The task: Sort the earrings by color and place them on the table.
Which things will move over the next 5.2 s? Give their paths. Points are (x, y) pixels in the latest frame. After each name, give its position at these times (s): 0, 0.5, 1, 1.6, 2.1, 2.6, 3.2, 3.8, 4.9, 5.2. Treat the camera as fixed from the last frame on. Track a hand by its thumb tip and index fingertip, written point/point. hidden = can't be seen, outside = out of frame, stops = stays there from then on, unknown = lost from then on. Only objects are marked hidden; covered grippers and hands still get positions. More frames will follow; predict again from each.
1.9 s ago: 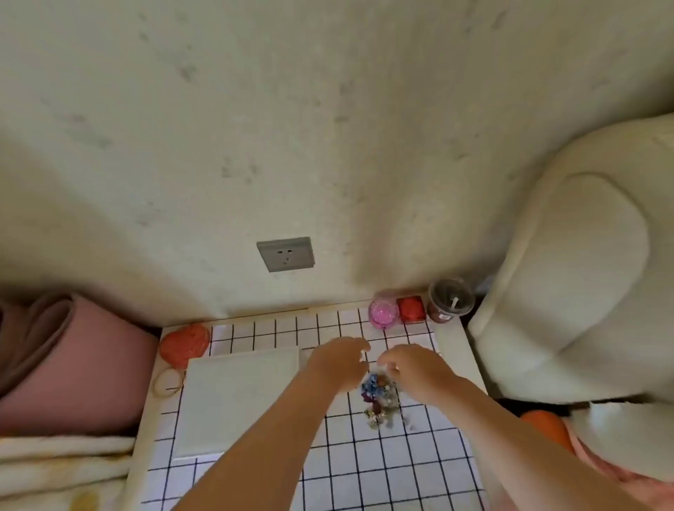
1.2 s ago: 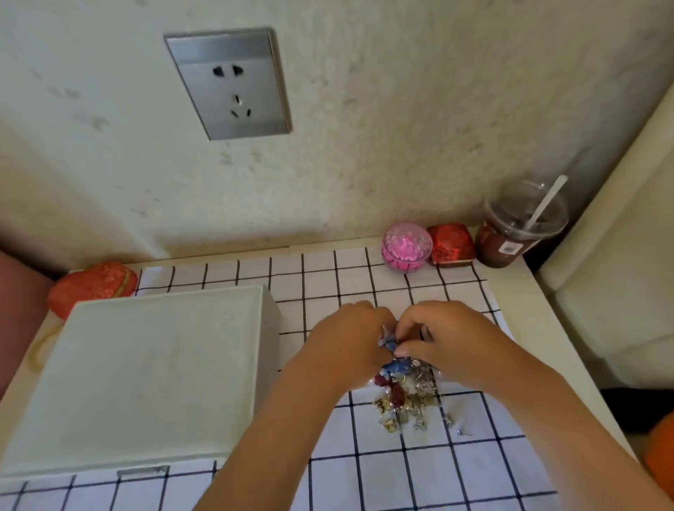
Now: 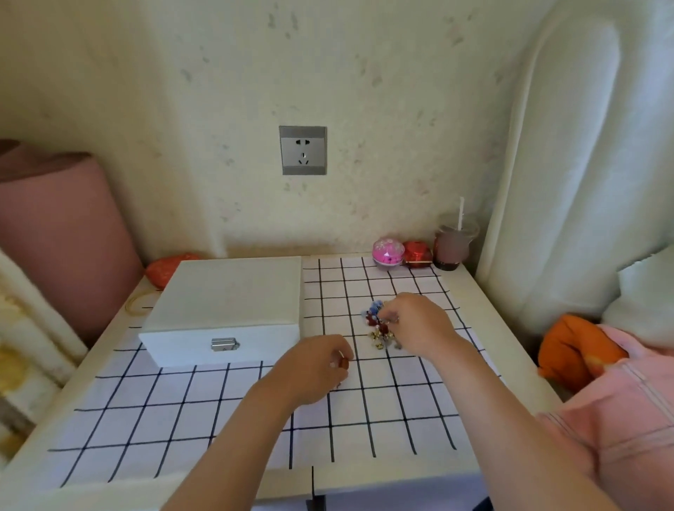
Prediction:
amber drop earring: (342, 365) (328, 381) (328, 381) (337, 384) (238, 421) (232, 410) (240, 410) stops
amber drop earring: hidden hidden (367, 310) (280, 379) (211, 413) (219, 407) (231, 413) stops
blue flower earring: (371, 312) (371, 312) (371, 312) (371, 312) (371, 312) (371, 312) (371, 312) (374, 313) (371, 293) (374, 300)
blue flower earring: (376, 307) (376, 307) (376, 307) (376, 307) (376, 307) (376, 307) (376, 307) (381, 311) (375, 289) (380, 294)
left hand: (346, 368)/(354, 356) (345, 361)/(355, 342) (360, 318)/(361, 277) (290, 382)/(292, 375) (211, 414)/(216, 412) (216, 410)/(219, 397) (240, 399)/(238, 377) (365, 304)/(373, 299) (365, 277)/(362, 287) (377, 277)/(366, 296)
right hand: (398, 326)/(376, 315) (382, 324)/(375, 321) (363, 298)/(358, 308) (329, 371)/(336, 371) (234, 420)/(233, 401) (225, 396)/(232, 384) (257, 394)/(254, 379) (388, 313)/(383, 313) (379, 285)/(385, 286) (387, 292)/(390, 298)

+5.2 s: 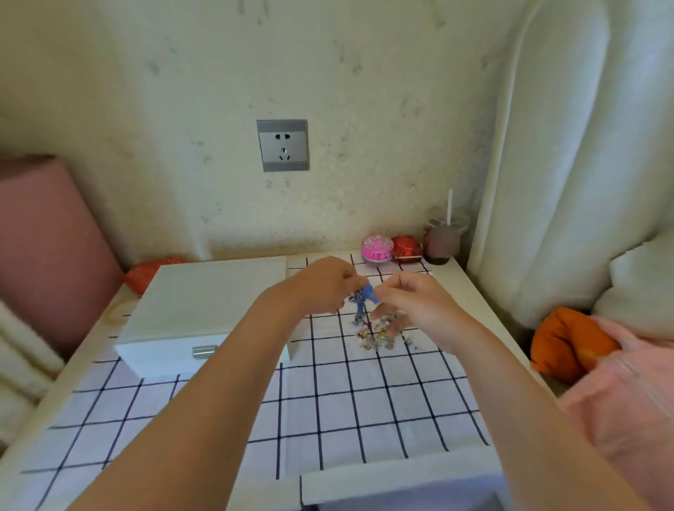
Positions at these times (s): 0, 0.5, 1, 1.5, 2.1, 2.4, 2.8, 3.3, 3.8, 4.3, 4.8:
blue flower earring: (360, 300) (308, 387) (308, 401) (314, 370) (285, 388) (173, 411) (161, 422) (158, 430) (152, 438) (151, 444) (146, 441)
blue flower earring: (368, 293) (313, 374) (316, 385) (346, 380) (317, 367) (244, 390) (166, 416) (188, 413) (179, 426) (177, 421) (173, 424)
left hand: (363, 276)/(352, 296) (302, 376)/(310, 381) (302, 384)/(304, 389) (311, 374)/(318, 369) (285, 386)/(291, 386) (181, 414)/(183, 402) (151, 426)/(149, 397) (137, 433)/(165, 414) (148, 429)/(154, 414) (153, 426)/(166, 396) (334, 360)/(342, 347)
right hand: (373, 292)/(377, 297) (319, 368)/(315, 376) (317, 399)/(309, 365) (329, 369)/(318, 344) (308, 369)/(298, 357) (235, 392)/(227, 381) (160, 422)/(157, 413) (179, 405)/(170, 406) (171, 421)/(170, 415) (169, 423)/(167, 403) (360, 329)/(348, 326)

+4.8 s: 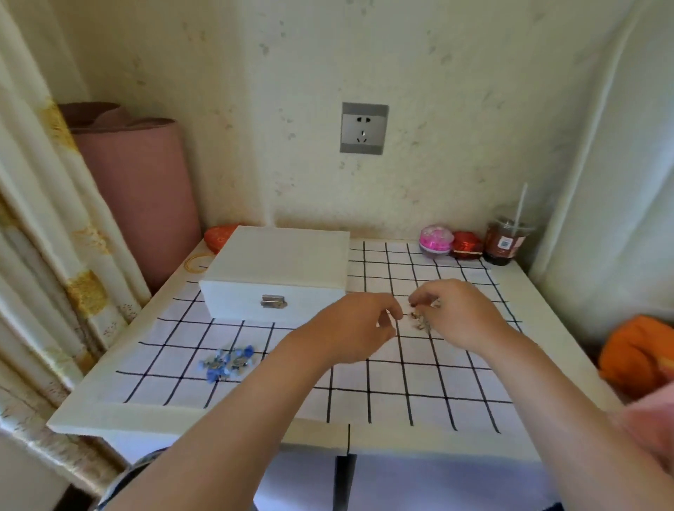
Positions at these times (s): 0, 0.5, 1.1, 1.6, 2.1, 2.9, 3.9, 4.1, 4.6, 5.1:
dark red bow earring: (414, 302) (414, 303) (407, 309) (375, 372) (367, 377) hidden (341, 379) stops
dark red bow earring: hidden hidden hidden hidden (388, 371) (357, 377) stops
left hand: (395, 323)/(403, 314) (398, 300)/(419, 294) (409, 311)/(410, 303) (378, 381)/(377, 375) (375, 388)/(377, 371) (354, 382)/(357, 357) (405, 305)/(414, 297) (407, 303)/(413, 287) (420, 284)/(431, 269) (405, 267)/(404, 258)
right hand: (419, 304)/(407, 300) (437, 296)/(426, 291) (420, 298)/(415, 294) (393, 363)/(390, 362) (389, 373)/(376, 367) (367, 372)/(357, 345) (437, 303)/(429, 303) (437, 302)/(426, 302) (425, 288)/(423, 284) (415, 266)/(410, 262)

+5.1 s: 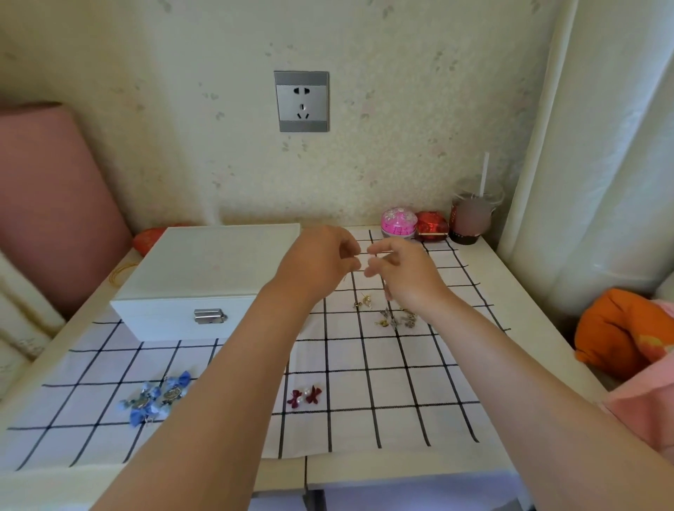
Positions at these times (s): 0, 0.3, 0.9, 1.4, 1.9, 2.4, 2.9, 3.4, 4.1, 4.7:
gold pearl earring: hidden hidden (394, 349) (419, 380) stops
gold pearl earring: hidden hidden (409, 349) (438, 385) stops
small gold earring: hidden hidden hidden (360, 309) hidden hidden hidden (368, 356) (375, 358) (381, 360)
left hand: (360, 260)/(359, 249) (360, 280)/(364, 274) (395, 355)/(399, 348) (421, 384)/(421, 371) (399, 327)/(400, 321) (350, 304)/(361, 302) (384, 343)/(386, 343) (372, 346)/(375, 351) (388, 359)/(388, 349) (377, 314)/(382, 303)
right hand: (373, 257)/(367, 253) (365, 298)/(361, 296) (410, 360)/(403, 345) (445, 396)/(430, 379) (427, 349)/(417, 338) (379, 318)/(373, 316) (405, 317)/(400, 310) (398, 360)/(381, 343) (408, 334)/(395, 327) (387, 321)/(388, 318)

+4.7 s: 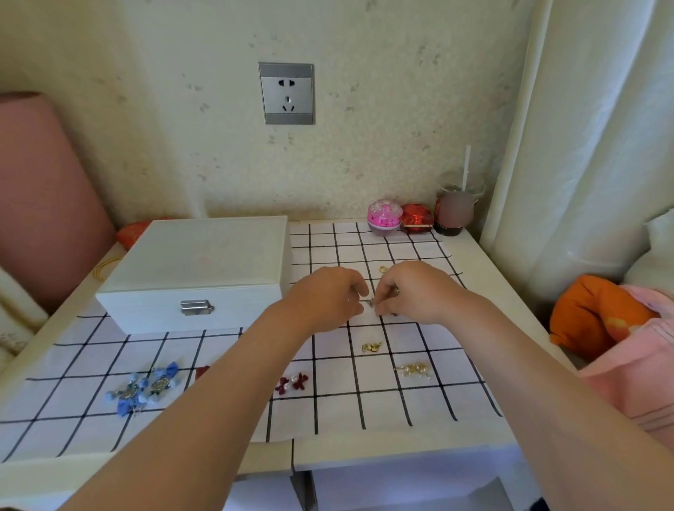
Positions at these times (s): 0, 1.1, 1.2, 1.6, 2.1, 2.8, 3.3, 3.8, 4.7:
small silver earring: hidden hidden hidden (397, 317) (401, 341) (406, 345) stops
left hand: (363, 303)/(367, 292) (362, 282)/(362, 276) (361, 283)/(361, 280) (396, 319)/(397, 312) (404, 341)/(403, 337) (388, 306)/(388, 297) (392, 303)/(397, 296) (398, 296)/(397, 294) (327, 374)/(338, 359)
right hand: (373, 310)/(374, 307) (370, 280)/(366, 281) (379, 276)/(374, 273) (412, 343)/(411, 340) (416, 347)/(416, 342) (397, 302)/(386, 302) (399, 298)/(396, 300) (394, 293)/(389, 284) (348, 381)/(341, 369)

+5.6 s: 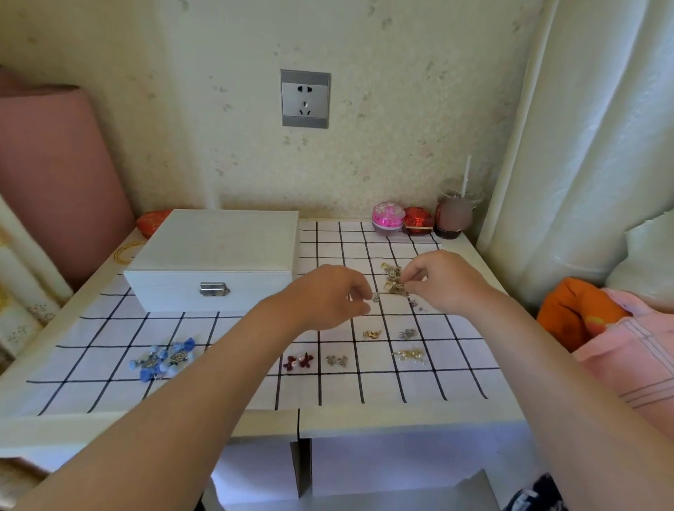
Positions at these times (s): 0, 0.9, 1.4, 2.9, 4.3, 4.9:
bronze stud earring: hidden hidden (392, 286) (341, 328) stops
left hand: (371, 303)/(373, 297) (390, 273)/(389, 263) (380, 286)/(381, 284) (353, 305)/(349, 299) (352, 282)/(352, 276) (373, 303)/(374, 298)
right hand: (403, 286)/(399, 284) (393, 262)/(389, 264) (397, 282)/(394, 285) (375, 285)/(370, 284) (380, 264)/(376, 267) (387, 263)/(385, 260)

